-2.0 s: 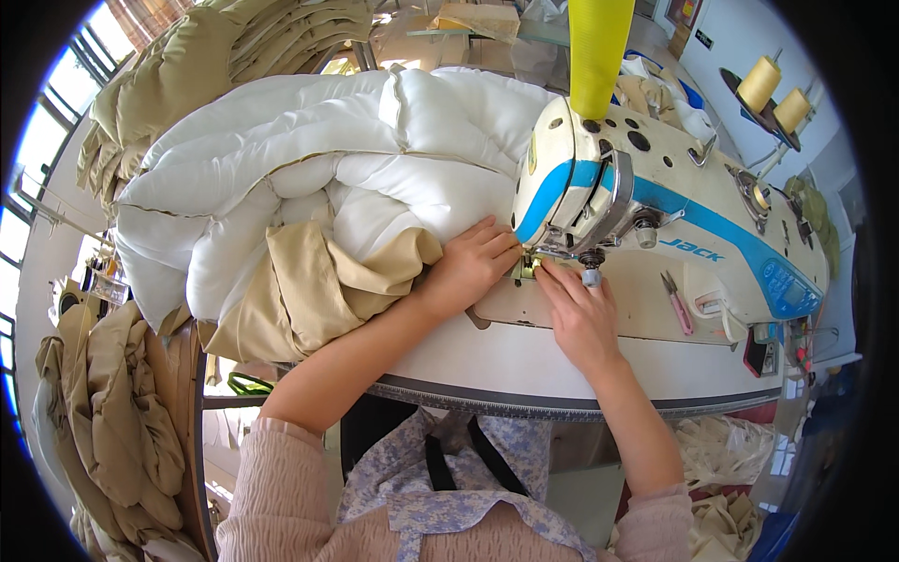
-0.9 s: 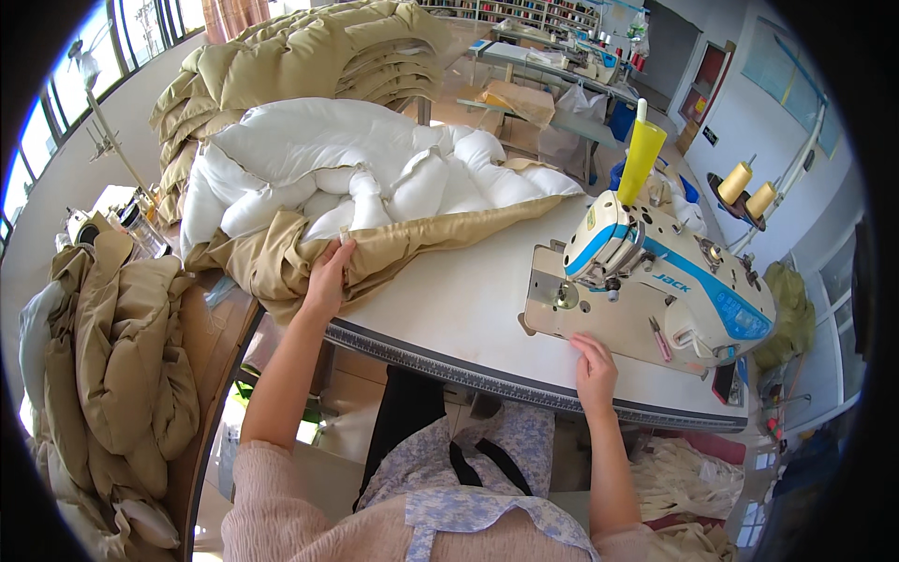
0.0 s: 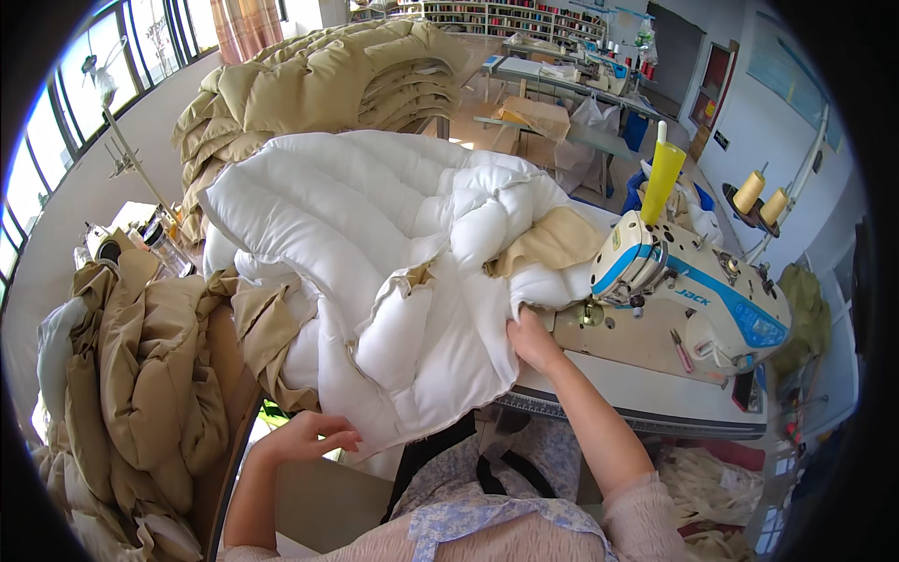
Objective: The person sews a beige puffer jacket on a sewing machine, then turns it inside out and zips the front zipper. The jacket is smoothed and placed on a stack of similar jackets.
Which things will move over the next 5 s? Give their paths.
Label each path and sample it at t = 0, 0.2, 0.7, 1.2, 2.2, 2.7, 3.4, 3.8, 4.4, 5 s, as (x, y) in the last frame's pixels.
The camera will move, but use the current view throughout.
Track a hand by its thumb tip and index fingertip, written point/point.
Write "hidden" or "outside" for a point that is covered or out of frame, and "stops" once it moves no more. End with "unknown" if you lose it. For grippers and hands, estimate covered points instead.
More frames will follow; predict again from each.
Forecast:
beige puffer jacket with white padding: (400, 281) (391, 288) (403, 319) (335, 360) (183, 399) (421, 302) (424, 289) (459, 311) (476, 330) (471, 333)
left hand: (351, 432)/(355, 431) (346, 328)/(351, 303) (422, 242)/(419, 237) (282, 305)/(310, 278) unknown
right hand: (508, 320)/(509, 310) (420, 406)/(424, 399) (493, 432)/(486, 437) (396, 347)/(396, 310) (330, 314)/(326, 298) (632, 91)/(607, 91) (633, 336)/(637, 322) (563, 312)/(539, 311) (589, 301)/(592, 271) (558, 300)/(554, 303)

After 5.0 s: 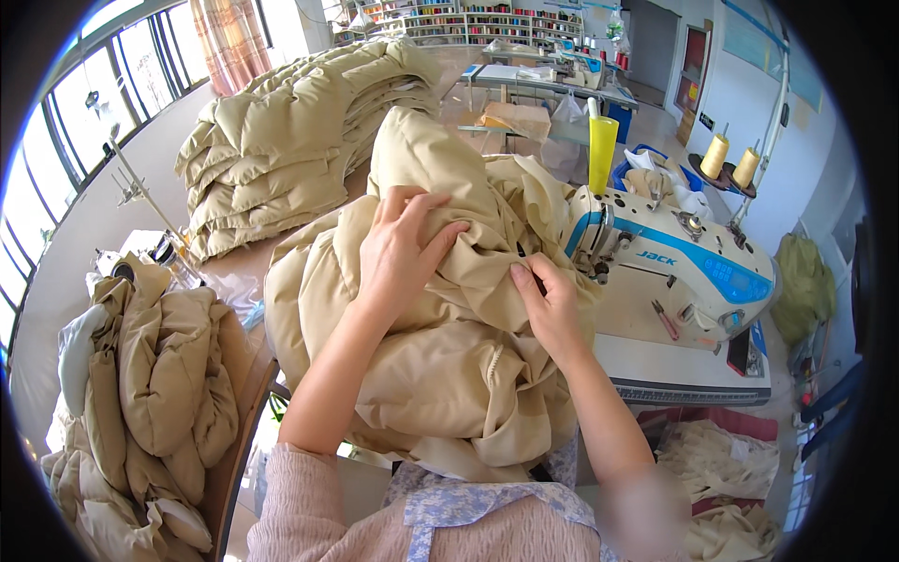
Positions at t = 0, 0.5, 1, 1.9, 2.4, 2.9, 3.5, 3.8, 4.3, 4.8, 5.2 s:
beige puffer jacket with white padding: (435, 302) (446, 296) (438, 283) (427, 282) (429, 286) (428, 286) (435, 291) (422, 288) (418, 312) (411, 319) (309, 246)
left hand: (459, 223)/(433, 189) (474, 170)/(440, 161) (494, 242)/(477, 244) (512, 268)/(478, 273) (509, 293)/(490, 292) (493, 295)/(484, 290) (442, 283)/(437, 286) (208, 322)/(213, 317) (342, 237)/(311, 177) (340, 430)/(343, 401) (113, 171)/(108, 157)
right hand: (512, 267)/(512, 273) (549, 230)/(526, 226) (522, 226)/(542, 191) (532, 232)/(522, 245) (544, 219)/(539, 236) (499, 253)/(503, 260) (495, 260)/(489, 265) (479, 295)/(505, 247) (413, 451)/(415, 441) (475, 299)/(462, 250) (389, 40)/(372, 71)

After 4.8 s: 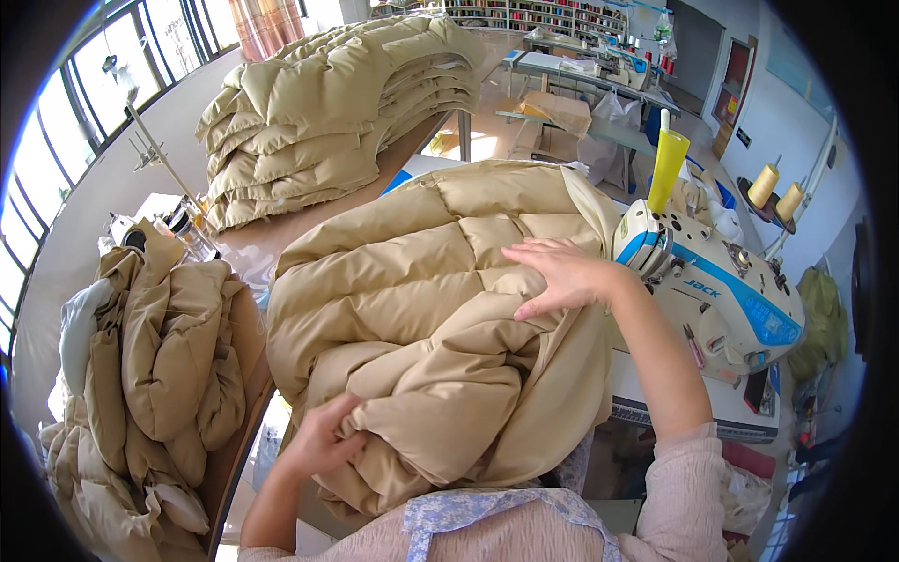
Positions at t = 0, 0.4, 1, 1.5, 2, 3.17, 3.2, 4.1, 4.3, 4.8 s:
beige puffer jacket with white padding: (442, 323) (338, 240) (465, 334) (473, 336) (477, 349) (492, 340) (492, 340) (526, 337) stops
left hand: (354, 434)/(360, 404) (119, 140)/(114, 125) (484, 181)/(438, 210) (442, 214)/(465, 201) (421, 187)/(447, 191) (544, 311)/(538, 300) (543, 307)/(538, 296) (580, 301)/(571, 313) (618, 296)/(621, 265) (618, 297)/(619, 283)
right hand: (513, 307)/(503, 251) (463, 5)/(434, 40) (568, 298)/(571, 292) (602, 328)/(619, 295) (621, 295)/(622, 278) (584, 320)/(592, 325) (586, 319)/(594, 324) (644, 300)/(660, 302) (647, 306)/(663, 305) (650, 307)/(664, 300)

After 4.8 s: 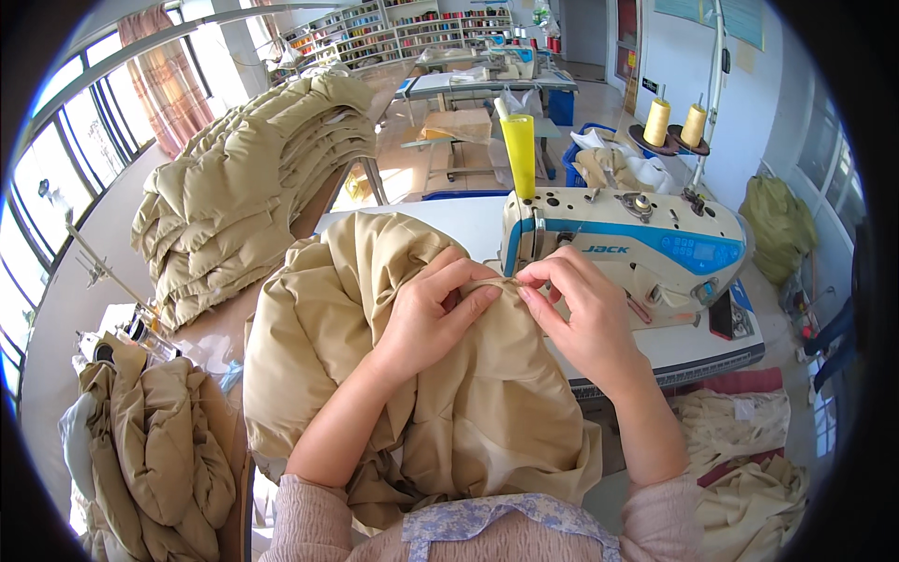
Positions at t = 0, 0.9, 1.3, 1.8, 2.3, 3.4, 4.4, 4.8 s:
beige puffer jacket with white padding: (414, 358) (408, 345) (412, 241) (360, 334) (360, 338) (359, 341) (368, 339) (351, 340)
left hand: (493, 294)/(492, 280) (290, 128)/(299, 123) outside (342, 210)/(351, 200) (419, 404)/(411, 407) (429, 349)/(445, 334) (449, 351)/(467, 332) (460, 362)/(466, 355)
right hand: (526, 292)/(535, 282) (525, 408)/(528, 390) (610, 346)/(626, 311) (399, 388)/(386, 348) (456, 388)/(457, 378) (473, 333)/(476, 339) (477, 314)/(483, 331) (553, 312)/(553, 303)

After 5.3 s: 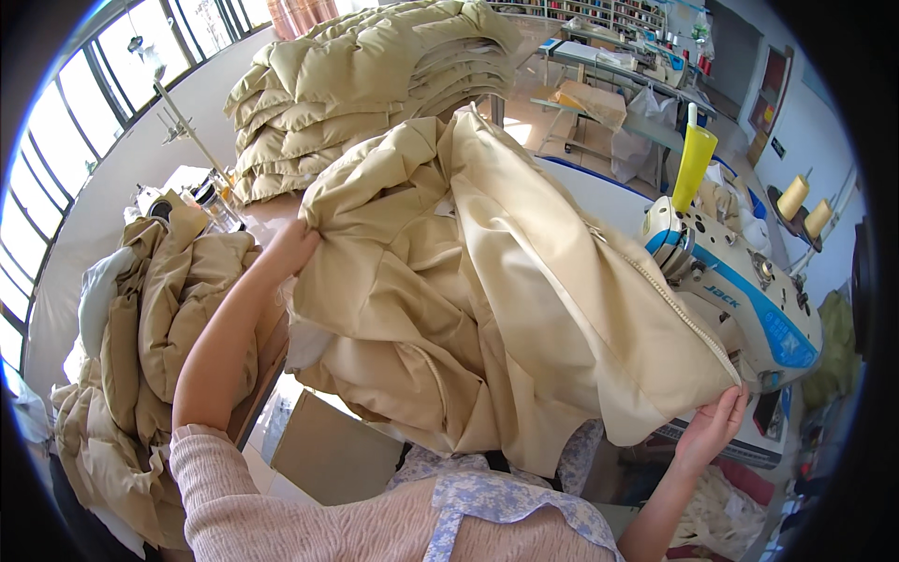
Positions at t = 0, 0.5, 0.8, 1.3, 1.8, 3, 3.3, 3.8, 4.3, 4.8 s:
beige puffer jacket with white padding: (485, 288) (494, 186) (477, 253) (449, 267) (449, 266) (456, 245) (459, 250) (466, 248) (477, 254) (484, 265)
left hand: (317, 224)/(312, 211) outside (441, 149)/(430, 159) (397, 255)/(390, 244) (401, 333)/(394, 335) (444, 304)/(456, 273) (450, 302)/(456, 278) (452, 299)/(464, 274) (447, 336)/(453, 313) (476, 363)/(490, 378)
right hand: (738, 392)/(730, 372) (687, 478)/(715, 437) (550, 414)/(560, 401) (549, 395)/(545, 358) (490, 349)/(487, 345) (496, 302)/(487, 278) (497, 320)/(494, 296) (502, 328)/(506, 313) (514, 358)/(516, 349) (486, 407)/(490, 387)

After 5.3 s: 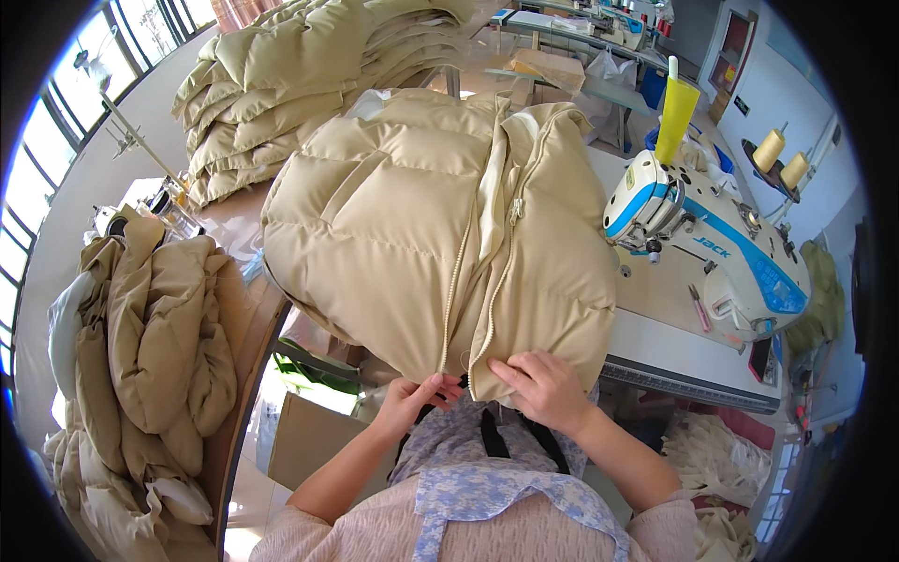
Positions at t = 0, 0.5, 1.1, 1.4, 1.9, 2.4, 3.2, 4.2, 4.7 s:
beige puffer jacket with white padding: (449, 236) (442, 233) (443, 238) (440, 254) (430, 262) (426, 266) (428, 266) (432, 267) (427, 274)
left hand: (438, 373)/(456, 383) (476, 248)/(494, 240) (530, 181)/(521, 194) (525, 176)/(513, 189) (416, 364)/(433, 377) (444, 346)/(459, 355) (444, 352)/(457, 359) (449, 365)/(463, 380) (433, 352)/(439, 361)
right hand: (513, 381)/(497, 360) (523, 220)/(538, 212) (524, 251)/(532, 250) (475, 402)/(482, 395) (493, 370)/(464, 378) (474, 370)/(463, 363) (472, 365)/(462, 362) (519, 352)/(489, 365) (462, 372)/(456, 375)

